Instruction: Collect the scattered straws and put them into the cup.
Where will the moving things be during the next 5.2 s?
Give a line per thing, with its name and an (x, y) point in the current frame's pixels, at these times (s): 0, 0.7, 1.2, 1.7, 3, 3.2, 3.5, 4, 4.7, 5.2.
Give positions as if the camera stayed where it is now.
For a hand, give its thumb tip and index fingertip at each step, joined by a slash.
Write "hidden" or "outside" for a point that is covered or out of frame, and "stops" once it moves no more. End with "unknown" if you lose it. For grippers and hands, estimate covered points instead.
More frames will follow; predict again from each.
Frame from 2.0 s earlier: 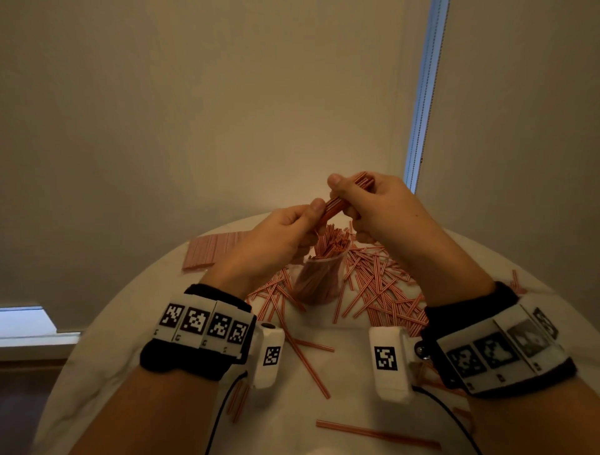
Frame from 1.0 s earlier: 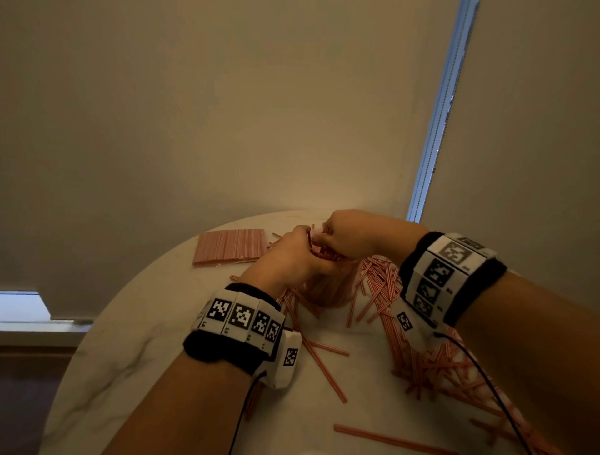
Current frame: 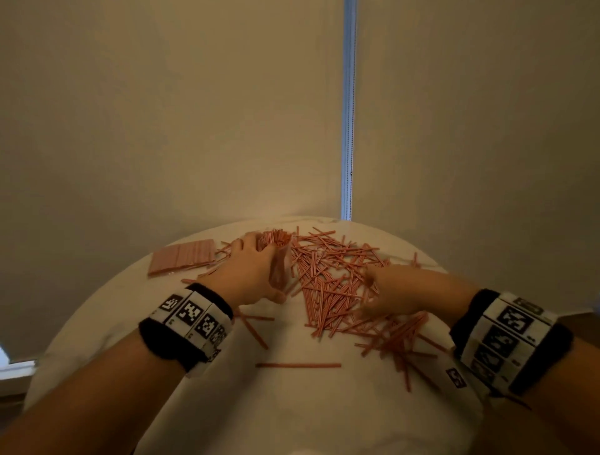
bunch of red straws: (361, 314) (337, 303) (323, 297) (324, 296) (313, 275) (307, 262) (294, 249) (256, 236) (191, 214) (236, 206)
left hand: (288, 302)/(274, 256) (311, 372)/(310, 338) (291, 313)/(293, 297) (307, 313)/(294, 305) (249, 285)/(249, 297) (241, 283)/(250, 293) (252, 272)/(256, 282) (231, 212)/(260, 243) (187, 198)/(198, 198) (240, 184)/(258, 204)
right hand: (354, 317)/(366, 287) (351, 326)/(358, 308) (380, 299)/(344, 267) (353, 295)/(343, 288) (327, 280)/(329, 286) (314, 270)/(320, 277) (297, 257)/(300, 266) (263, 246)/(265, 258) (241, 242)/(239, 247) (249, 195)/(245, 203)

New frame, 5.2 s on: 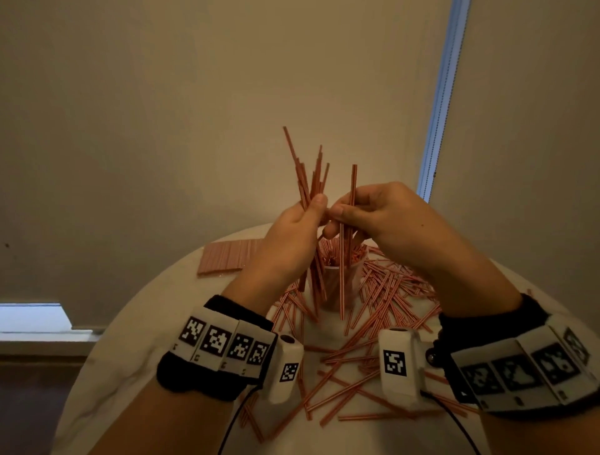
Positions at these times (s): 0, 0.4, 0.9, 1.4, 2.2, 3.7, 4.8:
bunch of red straws: (311, 216) (319, 226) (323, 225) (304, 234) (270, 205) (316, 237) (333, 237)
left hand: (321, 188)/(337, 214) (325, 201)/(344, 205) (338, 206)/(346, 228) (320, 201)/(324, 225) (268, 174)/(284, 202) (340, 186)/(338, 213) (329, 202)/(323, 223)
right hand: (333, 204)/(326, 215) (327, 205)/(329, 209) (338, 190)/(347, 180) (372, 161)/(382, 156) (290, 278)/(293, 273) (349, 184)/(341, 183) (317, 252)/(345, 256)

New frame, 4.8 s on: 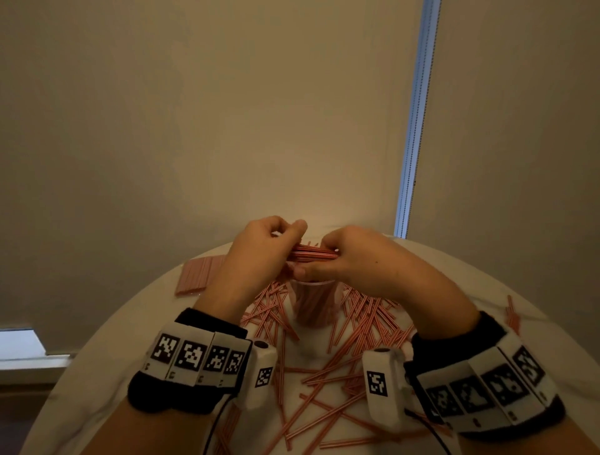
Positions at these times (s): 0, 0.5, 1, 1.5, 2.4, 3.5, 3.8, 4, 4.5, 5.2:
bunch of red straws: (309, 253) (318, 240) (318, 235) (322, 244) (308, 262) hidden hidden hidden hidden hidden
bunch of red straws: hidden hidden hidden hidden hidden (339, 394) (339, 394) (330, 390) (311, 379) (310, 366)
left hand: (304, 217)/(300, 238) (312, 210)/(308, 241) (305, 202)/(292, 245) (304, 214)/(307, 249) (321, 290)/(290, 258) (296, 287)/(270, 290) (226, 368)/(180, 370) (269, 374)/(204, 406) (263, 392)/(251, 390) (243, 376)/(239, 384)
right hand: (292, 270)/(322, 272) (324, 196)/(337, 229) (323, 194)/(336, 216) (332, 202)/(339, 230) (285, 249)/(299, 240) (327, 256)/(349, 272) (417, 431)/(389, 340) (391, 412)/(359, 330) (358, 389)/(341, 359) (355, 368)/(346, 365)

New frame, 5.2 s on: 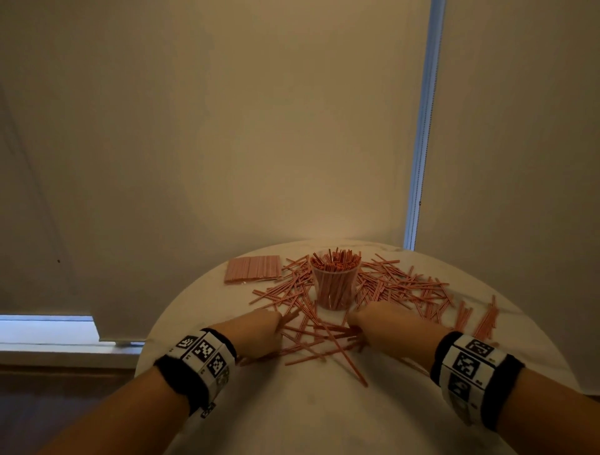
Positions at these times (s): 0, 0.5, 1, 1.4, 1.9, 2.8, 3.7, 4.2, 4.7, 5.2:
bunch of red straws: (326, 330) (341, 294) (314, 281) (281, 282) (295, 268) (310, 288) (292, 263) (309, 262) (335, 242) (325, 266)
left hand: (279, 330)/(276, 336) (291, 291)/(287, 312) (319, 245)/(332, 274) (274, 259)/(288, 272) (289, 243)/(308, 259) (337, 273)/(330, 291) (282, 238)/(298, 251) (310, 246)/(308, 257) (341, 274)/(316, 241) (334, 283)/(320, 256)
right hand: (358, 330)/(352, 329) (338, 294)/(339, 299) (317, 272)/(309, 273) (294, 283)/(284, 274) (302, 240)/(295, 234) (311, 236)/(309, 237) (299, 288)/(298, 296) (317, 254)/(320, 259) (334, 222)/(340, 228) (321, 251)/(327, 256)

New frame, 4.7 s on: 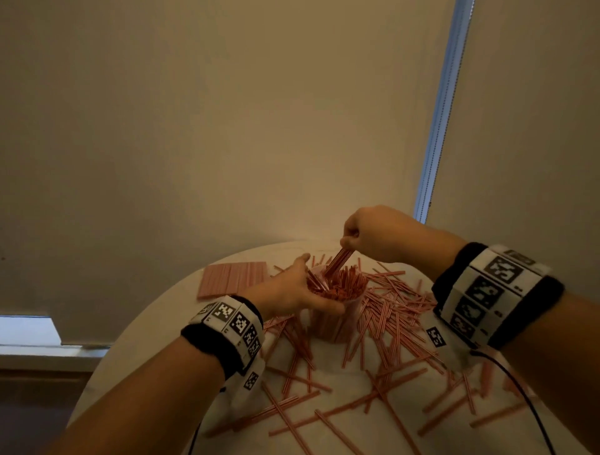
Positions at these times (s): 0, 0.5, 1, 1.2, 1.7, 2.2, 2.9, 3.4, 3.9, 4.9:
bunch of red straws: (338, 261) (323, 285) hidden hidden hidden hidden hidden hidden hidden hidden
bunch of red straws: hidden hidden (276, 313) (265, 315) (269, 332) (287, 352) (314, 339) (284, 313) (259, 324) (296, 311)
left hand: (348, 309)/(314, 254) (337, 314)/(318, 273) (272, 302)/(254, 302) (261, 314)/(250, 311) (260, 338)/(255, 332) (273, 361)/(267, 347) (262, 332)/(269, 340) (280, 283)/(297, 299) (234, 275)/(257, 285) (324, 277)/(320, 305)
right hand: (339, 236)/(347, 243) (319, 269)/(327, 273) (291, 257)/(303, 267) (272, 323)/(278, 328) (277, 342)/(282, 343) (298, 370)/(303, 364) (323, 348)/(323, 338) (287, 313)/(281, 309) (274, 349)/(270, 335) (286, 228)/(296, 256)

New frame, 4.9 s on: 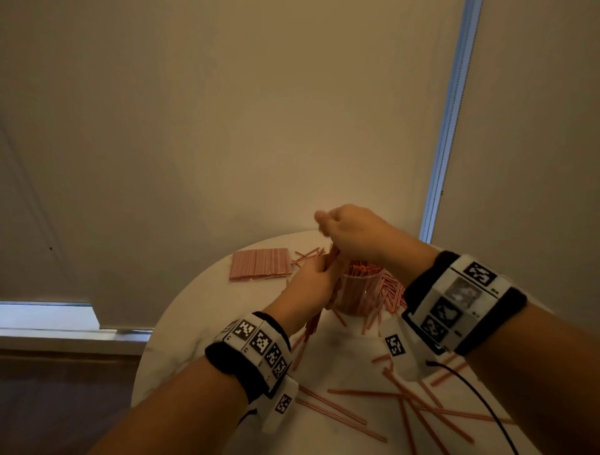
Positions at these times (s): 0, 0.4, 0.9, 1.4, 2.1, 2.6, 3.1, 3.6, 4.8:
bunch of red straws: (323, 281) (304, 277) (313, 247) (352, 241) (365, 251) (362, 252) hidden hidden hidden
bunch of red straws: hidden hidden hidden (409, 383) (409, 383) (409, 383) (408, 391) (393, 402) (361, 349)
small bunch of red straws: hidden hidden hidden hidden hidden (296, 347) (295, 351) (327, 367) (303, 332)
left hand: (349, 251)/(345, 275) (299, 226)/(308, 248) (305, 224)/(321, 237) (336, 221)/(338, 239) (369, 288)/(347, 254) (345, 298)/(316, 257) (309, 349)/(290, 347) (341, 425)/(327, 361) (294, 339)/(294, 336)
right hand: (315, 209)/(322, 234) (329, 233)/(323, 240) (319, 267)/(323, 286) (362, 222)/(365, 242) (357, 235)/(364, 241) (352, 229)/(361, 240) (391, 399)/(401, 336) (402, 450)/(394, 372) (380, 345)/(368, 338)

